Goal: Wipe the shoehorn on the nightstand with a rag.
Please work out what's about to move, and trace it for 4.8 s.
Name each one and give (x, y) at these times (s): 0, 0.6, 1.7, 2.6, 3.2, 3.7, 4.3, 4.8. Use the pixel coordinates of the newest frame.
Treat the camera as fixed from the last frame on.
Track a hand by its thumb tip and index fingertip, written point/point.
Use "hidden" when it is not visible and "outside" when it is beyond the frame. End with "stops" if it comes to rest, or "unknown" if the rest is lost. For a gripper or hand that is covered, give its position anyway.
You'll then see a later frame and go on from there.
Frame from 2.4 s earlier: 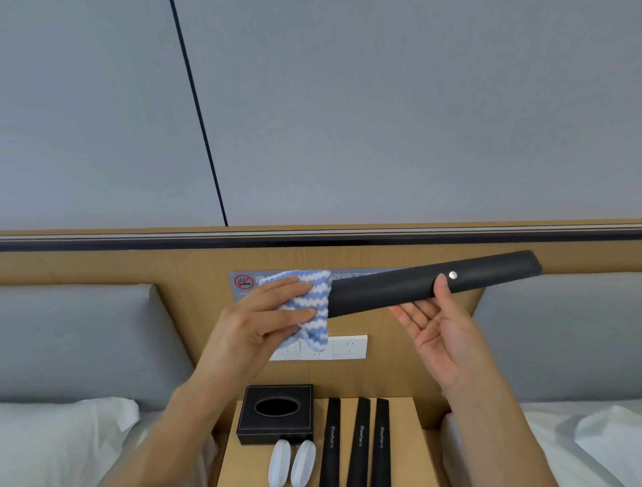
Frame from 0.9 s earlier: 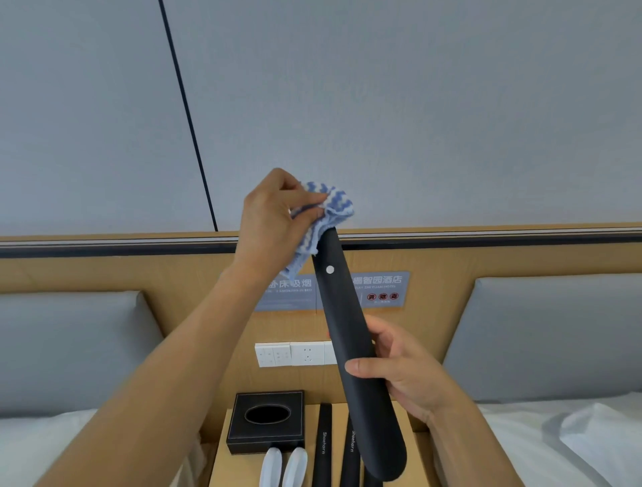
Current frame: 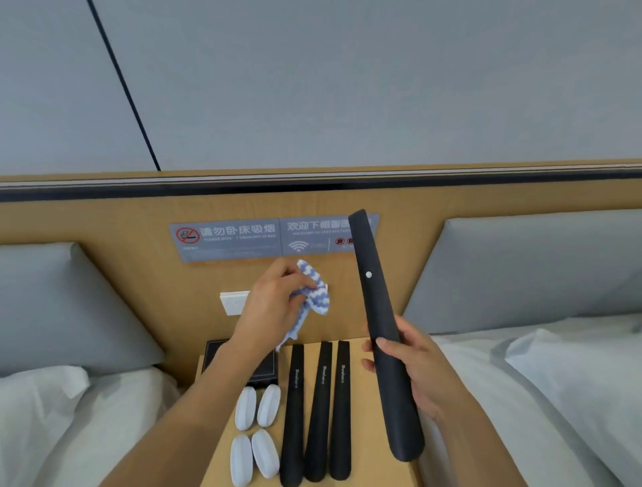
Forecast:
long black shoehorn: (384, 332) (389, 415) (364, 400) stops
blue and white striped rag: (309, 296) (296, 370) (287, 361) (319, 297) (325, 300) (289, 312) (293, 280) (300, 250)
left hand: (298, 294)/(311, 287) (287, 368)/(291, 358) (279, 349)/(287, 339) (292, 289)/(282, 251) (302, 290)/(292, 269) (303, 289)/(300, 283) (230, 268)/(228, 266) (216, 219)/(224, 224)
right hand: (374, 340)/(365, 325) (376, 426)/(386, 408) (327, 358)/(322, 340) (312, 258)/(319, 265) (325, 258)/(320, 245) (310, 262)/(306, 290) (357, 262)/(355, 266) (379, 232)/(378, 233)

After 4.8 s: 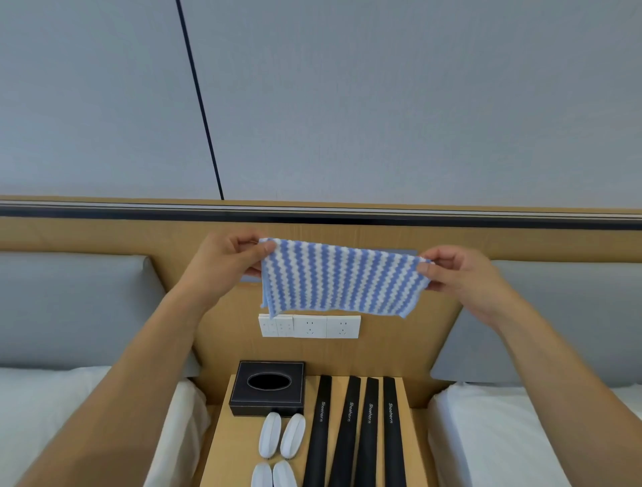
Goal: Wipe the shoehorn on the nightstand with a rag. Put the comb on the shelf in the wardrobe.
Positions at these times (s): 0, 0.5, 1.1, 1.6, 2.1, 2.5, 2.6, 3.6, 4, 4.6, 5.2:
blue and white striped rag: (341, 278) (351, 284) (359, 282) (358, 303) (359, 314) (330, 334) (319, 341) (219, 486) (229, 439) stops
left hand: (270, 244)/(276, 249) (272, 243)/(281, 260) (282, 252)/(282, 255) (355, 272)/(349, 277) (344, 283)/(364, 274) (304, 322)/(307, 313) (290, 326)/(299, 323) (202, 483)/(206, 465) (215, 442)/(210, 425) (231, 463)/(249, 435) (277, 419)/(273, 412)
right hand: (416, 267)/(415, 268) (425, 260)/(425, 270) (445, 266)/(440, 271) (371, 274)/(366, 271) (358, 289)/(355, 272) (347, 307)/(339, 302) (339, 316)/(332, 312) (240, 480)/(241, 464) (249, 437)/(258, 432) (298, 434)/(303, 427) (299, 425)/(305, 422)

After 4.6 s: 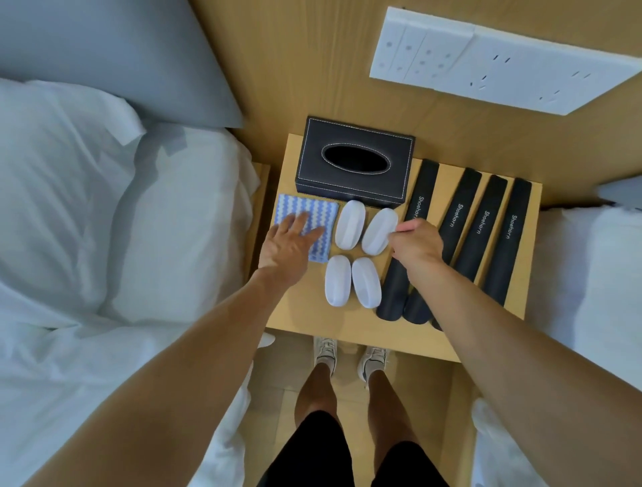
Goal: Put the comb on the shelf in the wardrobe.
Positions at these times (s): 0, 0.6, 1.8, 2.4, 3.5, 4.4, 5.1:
white oval brush: (379, 232) (394, 231) hidden hidden hidden hidden hidden
left hand: (300, 248)/(321, 221) (371, 218)/(362, 204) unknown

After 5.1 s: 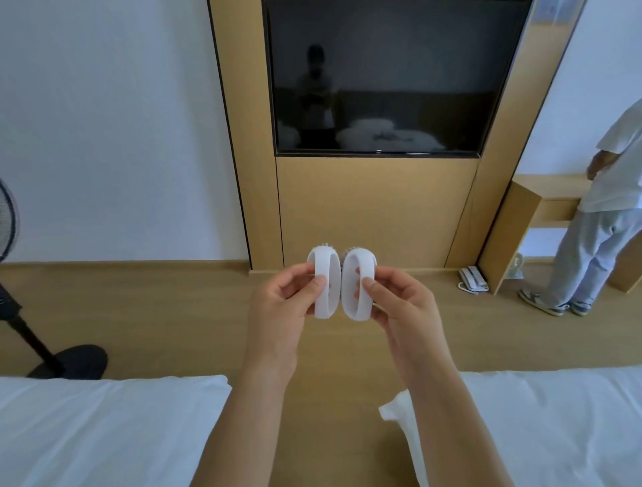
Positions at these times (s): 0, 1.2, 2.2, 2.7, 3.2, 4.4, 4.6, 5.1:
white oval brush: (324, 282) (287, 153) (166, 139) (133, 125) (89, 125) outside outside outside
white oval brush: (358, 284) (302, 152) (176, 142) (141, 127) (98, 125) outside outside outside
left hand: (322, 279)/(323, 264) (286, 151)/(284, 146) (165, 139)/(163, 134) (132, 125)/(129, 121) (88, 124)/(84, 121) outside outside outside
right hand: (366, 282)/(361, 272) (305, 149)/(302, 148) (179, 142)/(175, 138) (144, 127)/(140, 124) (102, 125)/(97, 122) outside outside outside

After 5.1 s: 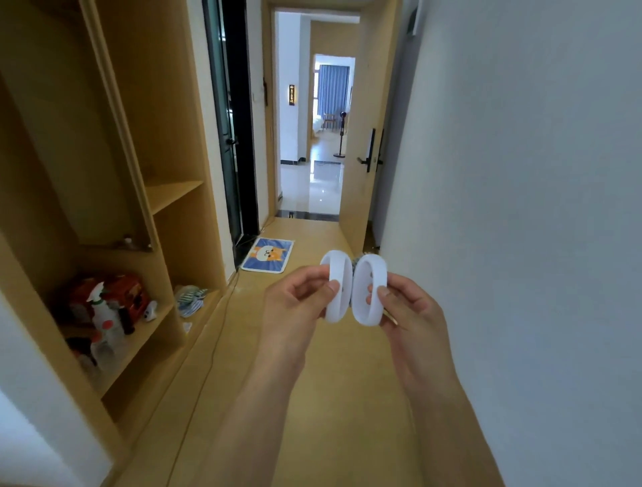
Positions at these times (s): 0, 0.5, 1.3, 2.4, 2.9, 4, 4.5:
white oval brush: (336, 286) (307, 211) (292, 163) (205, 148) (185, 144) (137, 145) (124, 169)
white oval brush: (368, 289) (326, 220) (301, 170) (211, 152) (189, 147) (151, 146) (147, 149)
left hand: (335, 284)/(337, 269) (306, 216)/(307, 207) (290, 167)/(290, 162) (203, 151)/(201, 147) (186, 146)/(181, 141) (136, 145)/(132, 142) (123, 166)/(118, 170)
right hand: (381, 292)/(375, 276) (332, 220)/(329, 211) (302, 172)/(301, 166) (211, 154)/(209, 148) (191, 148)/(187, 144) (150, 146)/(149, 140) (147, 150)/(144, 144)

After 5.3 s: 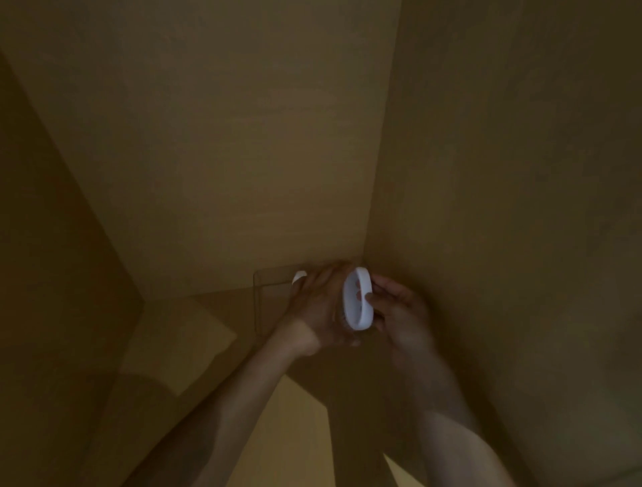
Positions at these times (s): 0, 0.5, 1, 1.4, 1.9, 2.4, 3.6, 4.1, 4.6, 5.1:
white oval brush: (299, 280) (299, 280) (299, 280) (299, 280) (299, 280) (299, 280) (329, 280) (326, 283) (320, 292) (320, 292)
white oval brush: (357, 298) (359, 301) (347, 280) (363, 282) (363, 281) (362, 278) stops
left hand: (363, 343)/(353, 263) (366, 326)/(358, 269) (356, 311)/(341, 255) (365, 303)/(352, 261) (365, 296)/(351, 259) (365, 291)/(349, 262) (339, 299)/(322, 258) (336, 279)/(318, 251) (287, 244)/(270, 212) (226, 335)/(184, 275)
right hand: (364, 297)/(363, 278) (370, 295)/(363, 279) (380, 302)/(373, 283) (376, 315)/(368, 300) (371, 312)/(364, 298) (367, 310)/(358, 296) (366, 312)/(359, 297) (363, 306)/(357, 292) (335, 265)/(327, 246) (267, 351)/(276, 292)

